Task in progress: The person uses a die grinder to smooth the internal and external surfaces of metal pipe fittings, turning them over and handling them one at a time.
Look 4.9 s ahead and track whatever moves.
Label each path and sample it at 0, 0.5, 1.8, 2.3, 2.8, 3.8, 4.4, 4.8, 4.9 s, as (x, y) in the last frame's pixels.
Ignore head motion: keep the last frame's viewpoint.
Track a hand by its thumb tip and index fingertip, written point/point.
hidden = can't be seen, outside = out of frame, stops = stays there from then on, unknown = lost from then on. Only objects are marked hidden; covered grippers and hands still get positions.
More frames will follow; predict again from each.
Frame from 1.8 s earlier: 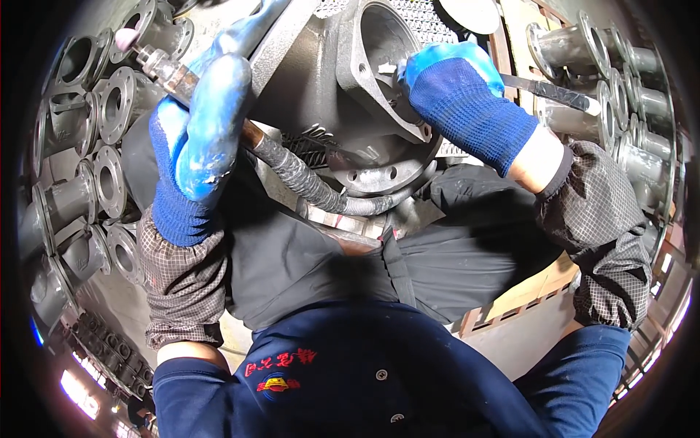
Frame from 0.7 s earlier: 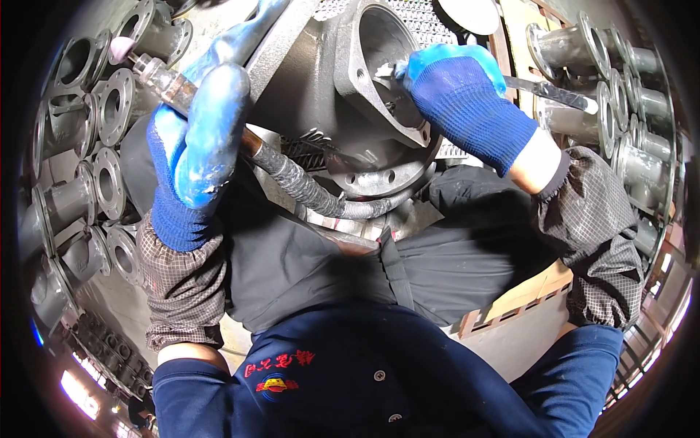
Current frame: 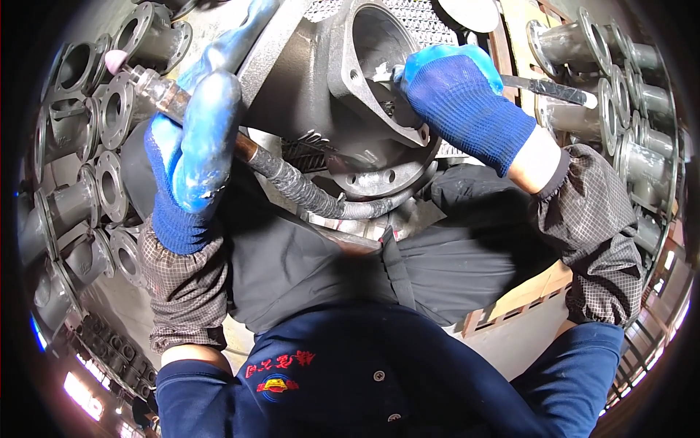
thin metal putty spatula: (512, 81) (525, 81) (534, 88) (533, 78) (503, 64) (528, 59) (508, 54) (509, 53) (535, 54)
left hand: (222, 85)/(227, 54) (229, 65)/(246, 26) (233, 80)/(244, 39) (234, 83)/(242, 44) (219, 89)/(223, 49) (236, 88)/(239, 43) (232, 84)/(235, 43) (227, 81)/(233, 43) (231, 82)/(238, 39)
right hand: (420, 87)/(421, 81) (437, 83)/(428, 73) (434, 68)/(436, 61) (443, 69)/(431, 60) (417, 83)/(411, 74) (436, 65)/(429, 60) (421, 76)/(422, 72) (427, 71)/(421, 68) (444, 58)/(426, 52)

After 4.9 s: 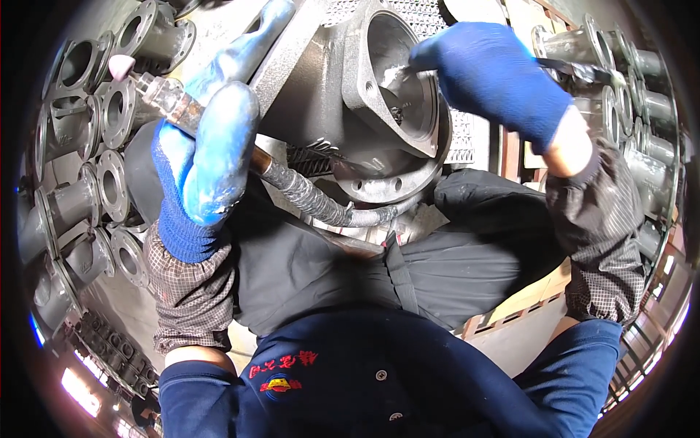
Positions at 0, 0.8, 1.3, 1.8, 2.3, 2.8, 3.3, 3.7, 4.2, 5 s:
gray flanged metal pipe fitting: (340, 100) (340, 92) (362, 94) (382, 104) (339, 107) (343, 104) (342, 116) (345, 110) (354, 120) (308, 124)
die grinder with pink tip and hose: (197, 119) (174, 95) (175, 100) (246, 110) (455, 65) (468, 76) (468, 76) (471, 80) (482, 103) (445, 69)
thin metal putty spatula: (538, 64) (509, 72) (488, 79) (269, 151) hidden hidden hidden hidden hidden hidden
left hand: (240, 92)/(245, 46) (201, 85)/(205, 51) (199, 54)/(231, 25) (255, 58)/(258, 7) (226, 126)/(242, 95) (247, 90)/(252, 31) (375, 85)/(369, 89) outside (265, 119)/(259, 67) (229, 128)/(240, 117)
right hand: (448, 67)/(430, 60) (443, 83)/(442, 67) (472, 87)/(474, 64) (274, 184)/(250, 147) (437, 74)/(450, 71) (436, 91)/(451, 91) (434, 93)/(447, 95) (437, 97)/(449, 98) (435, 121)/(452, 117) (395, 99)/(419, 90)

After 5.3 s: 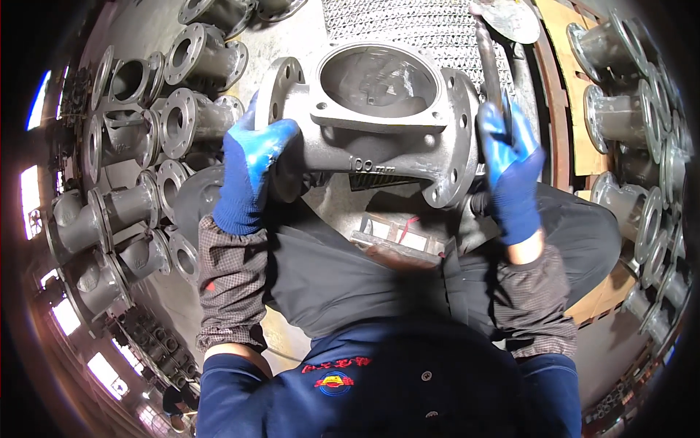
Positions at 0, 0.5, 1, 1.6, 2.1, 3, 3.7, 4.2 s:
gray flanged metal pipe fitting: (374, 134) (378, 139) (380, 142) (383, 136) (382, 136) (464, 120) (451, 82) (384, 122)
die grinder with pink tip and hose: (490, 71) (426, 61) (418, 67) (437, 51) (437, 33) (523, 98) (519, 99) (472, 98)
thin metal putty spatula: hidden (400, 69) (406, 69) (426, 55) (460, 29) (537, 120) (510, 107) (491, 98)
left hand: (292, 121)/(294, 115) (300, 133)/(303, 131) (303, 128)/(306, 122) (305, 131)/(308, 131) (305, 128)/(308, 125) (372, 86)/(394, 43) (367, 61)/(385, 25) (243, 78)/(257, 34)
right hand: (484, 115)/(492, 92) (441, 65)/(433, 65) (434, 65)/(409, 66) (459, 54)/(450, 51) (463, 46)/(441, 25) (520, 107)/(509, 110) (506, 103)/(497, 98) (457, 106)/(462, 100)

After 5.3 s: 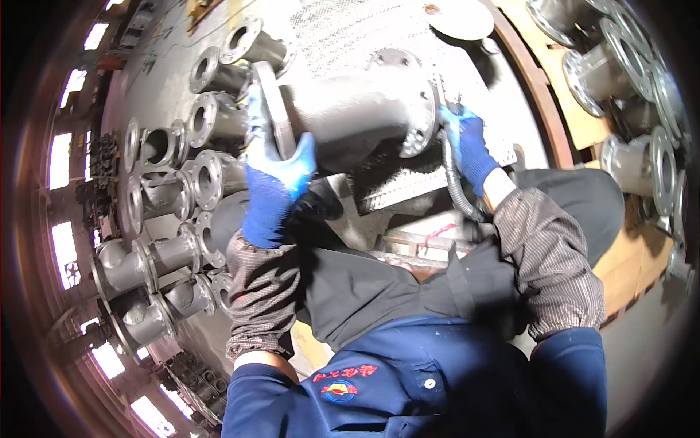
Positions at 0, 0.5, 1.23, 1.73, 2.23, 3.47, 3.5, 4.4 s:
gray flanged metal pipe fitting: (345, 115) (350, 107) (350, 96) (326, 132) (320, 123) (320, 126) (324, 125) (405, 73)
die grinder with pink tip and hose: (442, 101) (449, 91) (441, 108) (423, 74) (421, 67) (360, 56) (363, 55) (499, 94)
thin metal putty spatula: (458, 103) (467, 96) (462, 92) (448, 67) (450, 70) (401, 75) (405, 74) (515, 68)
left hand: (300, 132)/(255, 87) (302, 101)/(262, 62) (305, 117)/(268, 64) (268, 114)/(236, 102) (254, 119)/(256, 87) (230, 103)/(238, 89) (249, 99)/(257, 88) (364, 11)/(360, 25)
right hand: (437, 109)/(435, 108) (443, 96)/(444, 97) (436, 95)/(433, 96) (419, 78)/(415, 84) (424, 82)/(421, 77) (360, 103)/(370, 72) (366, 100)/(375, 69) (487, 71)/(481, 74)

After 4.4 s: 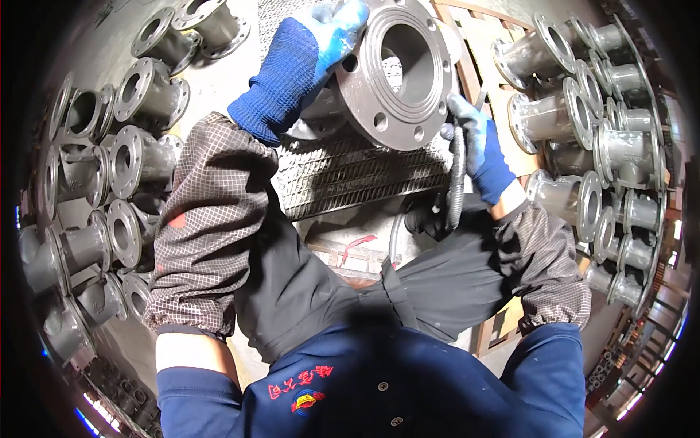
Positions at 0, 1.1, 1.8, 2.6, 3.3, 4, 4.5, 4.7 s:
gray flanged metal pipe fitting: (372, 82) (346, 96) (308, 95) (305, 87) stops
die grinder with pink tip and hose: (456, 123) (464, 31) (409, 60) (393, 143) (489, 122) (469, 102) (457, 91) (457, 91)
thin metal putty spatula: (479, 103) (488, 42) (432, 57) (444, 135) (539, 172) (430, 94) (535, 158) hidden
left hand: (371, 11)/(350, 23) (274, 60)/(294, 53) (238, 64)/(253, 65) (401, 155)/(398, 130) (418, 161)/(421, 163) (384, 198)/(393, 189) (395, 219)/(383, 214) (398, 218)/(377, 222)
right hand: (453, 100)/(443, 100) (437, 53)/(427, 42) (410, 69)/(389, 66) (441, 162)/(393, 151) (495, 135)/(498, 133) (437, 99)/(441, 99) (527, 163)/(525, 160) (522, 234)/(518, 231)

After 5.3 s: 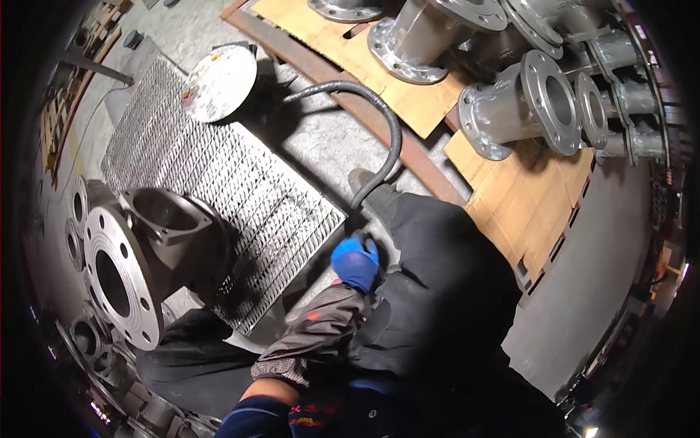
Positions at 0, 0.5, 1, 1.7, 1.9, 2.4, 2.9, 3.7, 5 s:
thin metal putty spatula: hidden hidden hidden (441, 90) (432, 77) (426, 73) (425, 72) (429, 66) (430, 62)
left hand: (376, 242)/(365, 240) (366, 237)/(360, 235) (385, 277)/(384, 283) (353, 270)/(346, 264) (349, 272)/(342, 266) (345, 275)/(342, 267) (342, 272)/(339, 266) stops
right hand: (456, 264)/(451, 258) (455, 265)/(449, 259) (461, 244)/(454, 238) (445, 91)/(443, 79) (441, 85)/(437, 72) (436, 79)/(426, 64) (436, 77)/(426, 63) (445, 75)/(430, 60) (444, 73)/(432, 57)

